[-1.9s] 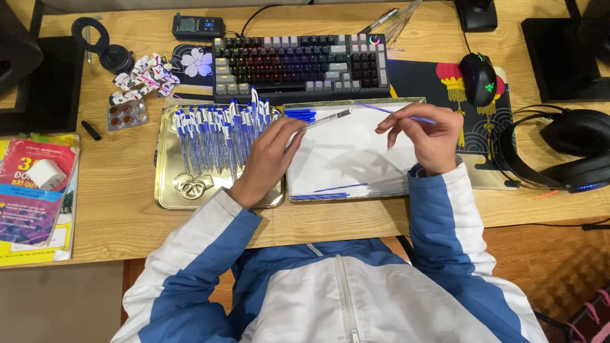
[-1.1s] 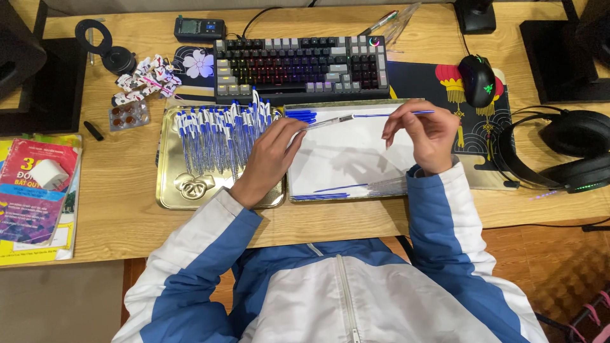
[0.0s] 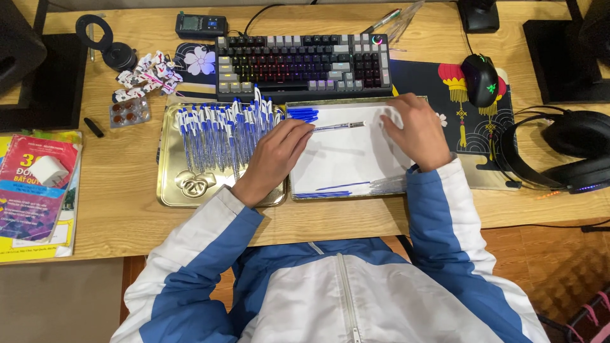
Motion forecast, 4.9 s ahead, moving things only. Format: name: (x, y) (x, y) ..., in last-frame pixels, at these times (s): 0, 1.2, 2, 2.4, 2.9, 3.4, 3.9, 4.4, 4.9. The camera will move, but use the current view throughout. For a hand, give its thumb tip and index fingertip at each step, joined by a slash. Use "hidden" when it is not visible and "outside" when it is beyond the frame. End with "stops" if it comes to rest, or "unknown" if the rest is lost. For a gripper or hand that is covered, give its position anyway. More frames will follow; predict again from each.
clear pen barrel with white clip: (333, 127) (333, 126) (334, 126) (334, 126) (334, 126) (334, 125) (328, 119) (324, 113) (318, 107)
blue pen plunger: hidden hidden hidden hidden hidden hidden hidden (317, 123) (336, 111)
left hand: (308, 134)/(312, 130) (307, 133)/(313, 131) (308, 135)/(313, 131) (308, 134)/(314, 130) (308, 134)/(313, 129) (308, 132)/(314, 127) (306, 128)/(311, 122) (303, 123)/(310, 115) (300, 118)/(306, 110)
right hand: (384, 120)/(387, 108) (400, 124)/(407, 119) (391, 127)/(388, 123) (401, 122)/(399, 118) (364, 191)/(360, 181) (346, 179)/(344, 176) (308, 151)/(306, 137) (316, 142)/(304, 134) (326, 114)/(321, 110)

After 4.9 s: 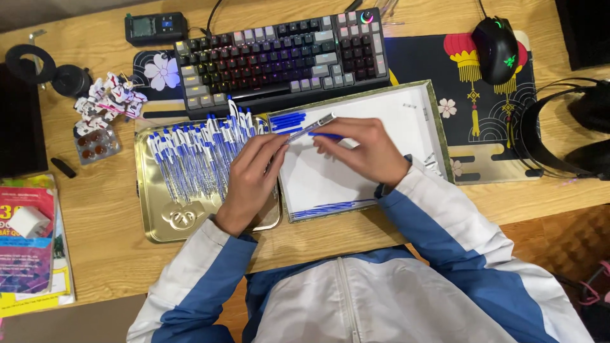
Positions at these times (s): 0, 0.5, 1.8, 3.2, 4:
clear pen barrel with white clip: (304, 131) (305, 131) (293, 136) (314, 161) (290, 139)
blue pen plunger: (326, 136) (345, 122) (362, 122) (341, 162) hidden
left hand: (285, 146)/(290, 138) (280, 145)/(286, 136) (262, 150)/(281, 137) (281, 161)/(296, 155) (289, 165)/(292, 136)
right hand: (315, 141)/(308, 137) (350, 125)/(338, 117) (348, 125)/(342, 121) (335, 183)/(309, 160) (325, 157)/(308, 144)

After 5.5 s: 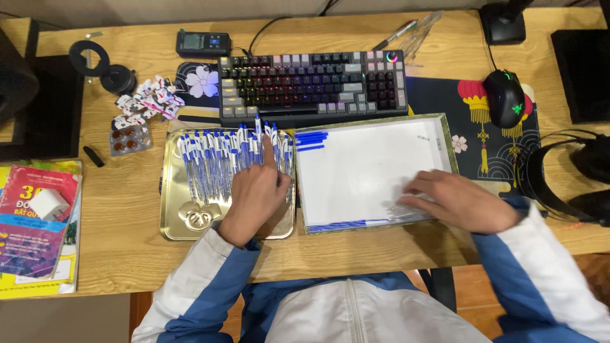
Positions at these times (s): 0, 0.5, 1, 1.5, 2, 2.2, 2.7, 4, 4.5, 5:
clear pen barrel with white clip: hidden (418, 211) (420, 211) (364, 202) (359, 203) (359, 204) (359, 204) (340, 173) stops
small metal spring: (423, 138) (423, 138) (423, 138) (423, 138) (423, 138) hidden hidden (383, 164) (381, 170) hidden
left hand: (279, 175)/(263, 137) (283, 172)/(265, 135) (279, 166)/(263, 133) (336, 206)/(349, 192) (335, 200)/(341, 192) (332, 200)/(342, 193) (331, 203)/(342, 195) (313, 182)/(330, 167) (312, 183)/(330, 169) (315, 185)/(332, 173)
right hand: (403, 205)/(404, 195) (416, 217)/(423, 214) (428, 216)/(422, 215) (363, 208)/(361, 204) (431, 160)/(429, 147) (432, 157)/(426, 145) (428, 144)/(427, 142) (377, 164)/(374, 162) (380, 171)/(376, 166) (353, 186)/(347, 159)

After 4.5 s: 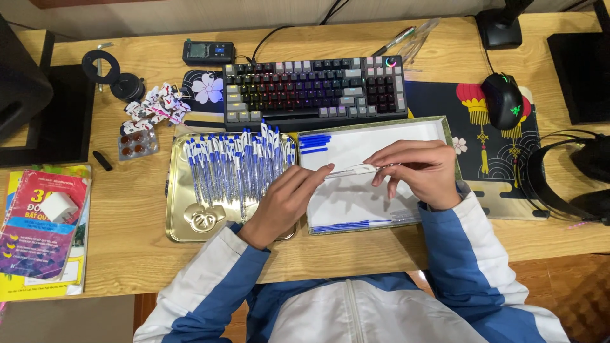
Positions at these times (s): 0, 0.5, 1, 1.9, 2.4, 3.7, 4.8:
clear pen barrel with white clip: (342, 172) (342, 176) (341, 181) (329, 168) (332, 168) stops
thin blue ink refill: hidden hidden hidden (379, 186) (417, 151) (406, 162) (423, 156)
left hand: (315, 182)/(332, 168) (318, 184)/(334, 172) (316, 186)/(332, 177) (311, 178)/(323, 165) (310, 178)/(326, 163) (305, 175)/(322, 163) (304, 172)/(319, 160)
right hand: (381, 169)/(377, 165) (355, 184)/(349, 157) (326, 229)/(330, 223) (372, 192)/(373, 189) (424, 148)/(411, 151) (400, 160)/(390, 163) (427, 155)/(413, 157)

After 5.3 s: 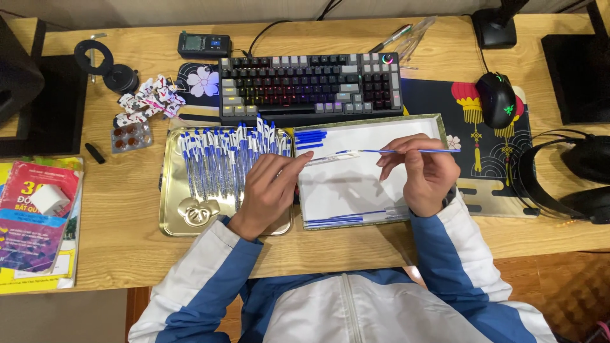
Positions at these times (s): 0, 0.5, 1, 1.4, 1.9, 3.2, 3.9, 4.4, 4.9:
thin blue ink refill: (410, 151) (404, 151) (321, 161) hidden hidden hidden hidden hidden hidden
blue pen plunger: hidden hidden hidden hidden hidden (329, 169) (382, 145) (375, 130) (377, 146)
right hand: (414, 150)/(401, 151) (404, 149)/(392, 153) (328, 181)/(323, 169) (315, 185)/(309, 167) (316, 183)/(314, 162) (331, 175)/(325, 157) (368, 147)/(371, 142) (372, 135)/(368, 118) (364, 148)/(364, 142)

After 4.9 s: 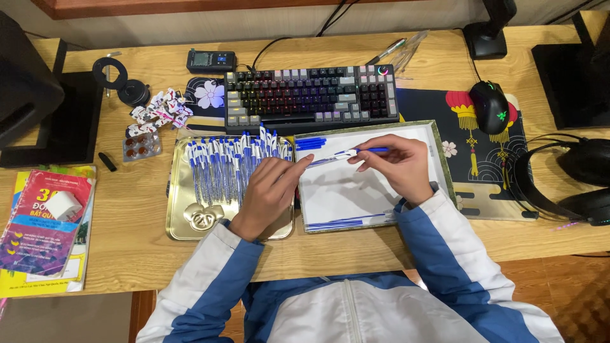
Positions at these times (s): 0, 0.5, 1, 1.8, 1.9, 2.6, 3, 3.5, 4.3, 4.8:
clear pen barrel with white clip: (324, 160) (324, 161) (324, 165) (316, 167) (315, 167) (313, 169) (312, 167) (311, 167) (315, 173) (325, 179)
blue pen plunger: (373, 151) (374, 154) (371, 161) (372, 161) (372, 160) (373, 167) (363, 162) (338, 164) (337, 179) (347, 181)
left hand: (297, 171)/(311, 158) (296, 170)/(311, 158) (292, 172)/(312, 160) (294, 173)/(313, 161) (295, 173)/(313, 162) (296, 173)/(313, 163) (294, 173)/(310, 161) (293, 173)/(310, 163) (293, 172)/(311, 164) (298, 179)/(316, 171)
right hand: (361, 153)/(361, 147) (360, 159)/(361, 153) (358, 168)/(356, 160) (354, 169)/(357, 160) (354, 168)/(357, 158) (403, 168)/(342, 166) (380, 160)/(349, 160) (358, 163)/(345, 157) (345, 187)/(333, 176) (330, 182)/(321, 179)

